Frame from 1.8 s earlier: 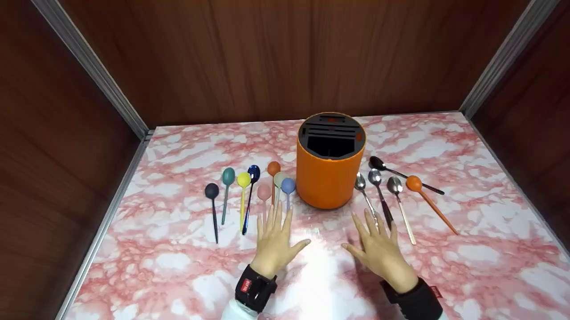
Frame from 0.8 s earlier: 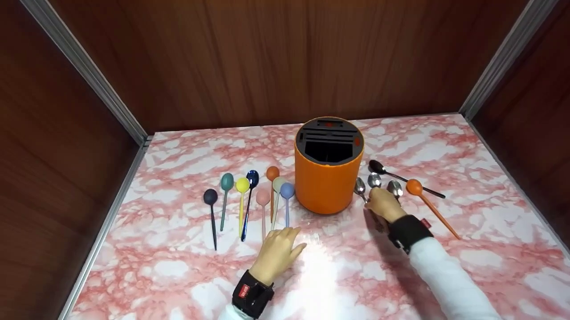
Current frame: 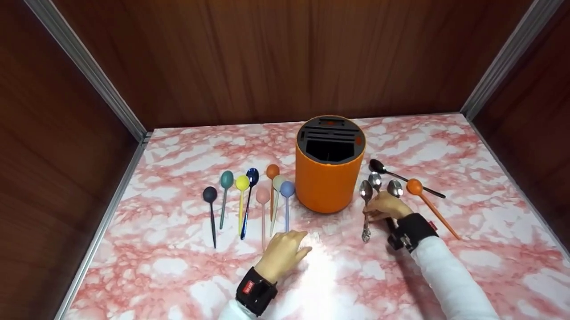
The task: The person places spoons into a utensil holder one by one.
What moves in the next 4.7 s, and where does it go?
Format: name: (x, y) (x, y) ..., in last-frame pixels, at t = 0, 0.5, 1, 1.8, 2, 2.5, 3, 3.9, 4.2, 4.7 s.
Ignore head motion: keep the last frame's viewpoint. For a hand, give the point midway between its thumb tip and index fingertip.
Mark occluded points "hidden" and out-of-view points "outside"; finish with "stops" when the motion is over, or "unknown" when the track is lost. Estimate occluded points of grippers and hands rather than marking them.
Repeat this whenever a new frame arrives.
ornate silver spoon: (366, 211) (364, 216) (356, 225) (351, 224) (354, 219) (358, 208) (361, 196) (365, 154) (365, 140) (370, 116)
left hand: (313, 237) (326, 233) (343, 238) (347, 243) (349, 238) (352, 227) (353, 215) (353, 173) (350, 158) (340, 155)
right hand: (367, 208) (368, 211) (361, 222) (355, 221) (358, 216) (364, 205) (365, 191) (369, 150) (372, 130) (375, 109)

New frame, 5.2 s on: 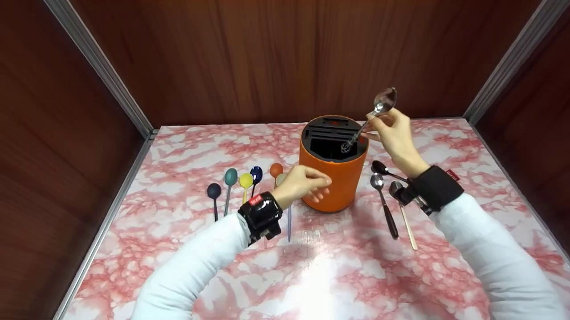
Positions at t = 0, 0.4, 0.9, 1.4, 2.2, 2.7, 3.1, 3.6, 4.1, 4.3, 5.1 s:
ornate silver spoon: hidden (360, 132) (354, 148) (349, 147) stops
steel spoon with dark handle: (385, 206) (385, 206) (385, 206) (385, 206) (385, 206) (385, 206) (384, 205) (372, 210) (369, 215) (365, 218) (348, 230)

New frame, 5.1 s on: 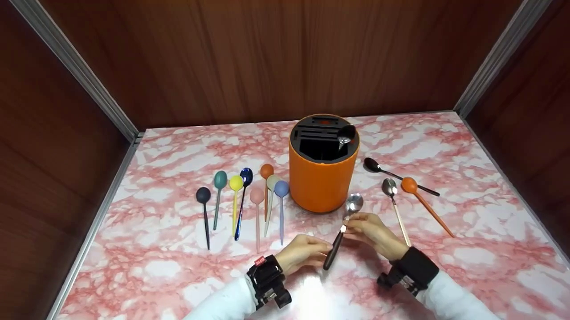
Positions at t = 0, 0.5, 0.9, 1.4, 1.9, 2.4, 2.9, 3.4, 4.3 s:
steel spoon with dark handle: (342, 232) (343, 237) (347, 239) (352, 232) (355, 215) (362, 194) (363, 173) (366, 148) (365, 120)
left hand: (337, 245) (341, 254) (344, 256) (348, 249) (350, 234) (353, 212) (350, 192) (337, 185) (326, 197)
right hand: (349, 219) (350, 224) (355, 226) (361, 218) (365, 202) (372, 181) (374, 160) (377, 137) (376, 111)

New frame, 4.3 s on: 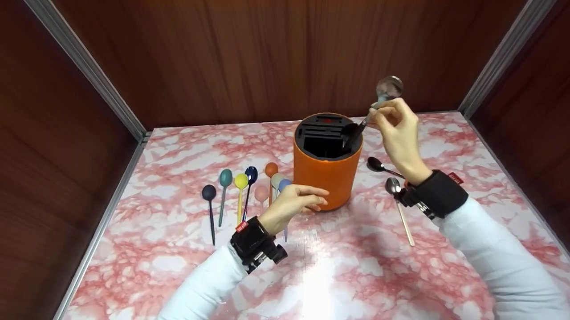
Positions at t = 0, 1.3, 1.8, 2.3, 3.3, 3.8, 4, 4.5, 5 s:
steel spoon with dark handle: (369, 118) (350, 137) stops
steel spoon with cream handle: (401, 212) (401, 212) (401, 212) (401, 212) (402, 203) (398, 207) (396, 208) (381, 211) (367, 213)
left hand: (330, 194) (320, 203) (318, 210) (316, 217) (317, 229) (320, 235) (322, 237) (325, 240) (328, 242)
right hand: (379, 108) (370, 134) (388, 153) (398, 177) (402, 202) (400, 204) (398, 205) (389, 209) (378, 211)

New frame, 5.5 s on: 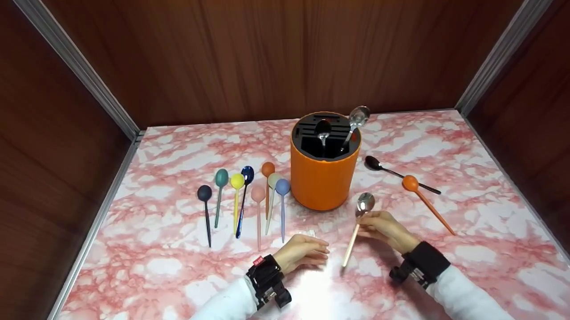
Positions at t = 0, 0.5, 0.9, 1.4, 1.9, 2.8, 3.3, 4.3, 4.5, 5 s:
steel spoon with cream handle: (355, 229) (344, 237) (339, 239) (340, 242) (344, 239) (347, 221) (349, 207) (357, 175) (358, 168) (373, 144)
left hand: (331, 244) (337, 250) (339, 253) (341, 258) (344, 257) (345, 236) (347, 224) (353, 195) (352, 188) (344, 184)
right hand: (360, 218) (350, 225) (347, 227) (347, 230) (350, 227) (356, 207) (357, 193) (365, 163) (366, 155) (383, 133)

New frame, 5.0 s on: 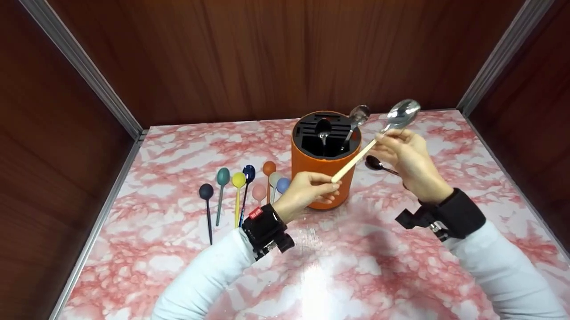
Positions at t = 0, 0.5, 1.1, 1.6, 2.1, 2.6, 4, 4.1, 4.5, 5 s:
steel spoon with cream handle: (373, 143) (386, 121) (364, 128) (350, 141) (337, 141) stops
long orange plastic spoon: (423, 198) (423, 198) (423, 198) (423, 198) (423, 198) (423, 198) (422, 197) (422, 197) (422, 202) (409, 207)
left hand: (344, 183) (340, 193) (336, 207) (330, 215) (323, 223) (318, 231) (316, 240) stops
right hand: (382, 132) (394, 114) (370, 123) (365, 134) (387, 150) (404, 165) (425, 193) (425, 195) (423, 198) (410, 199)

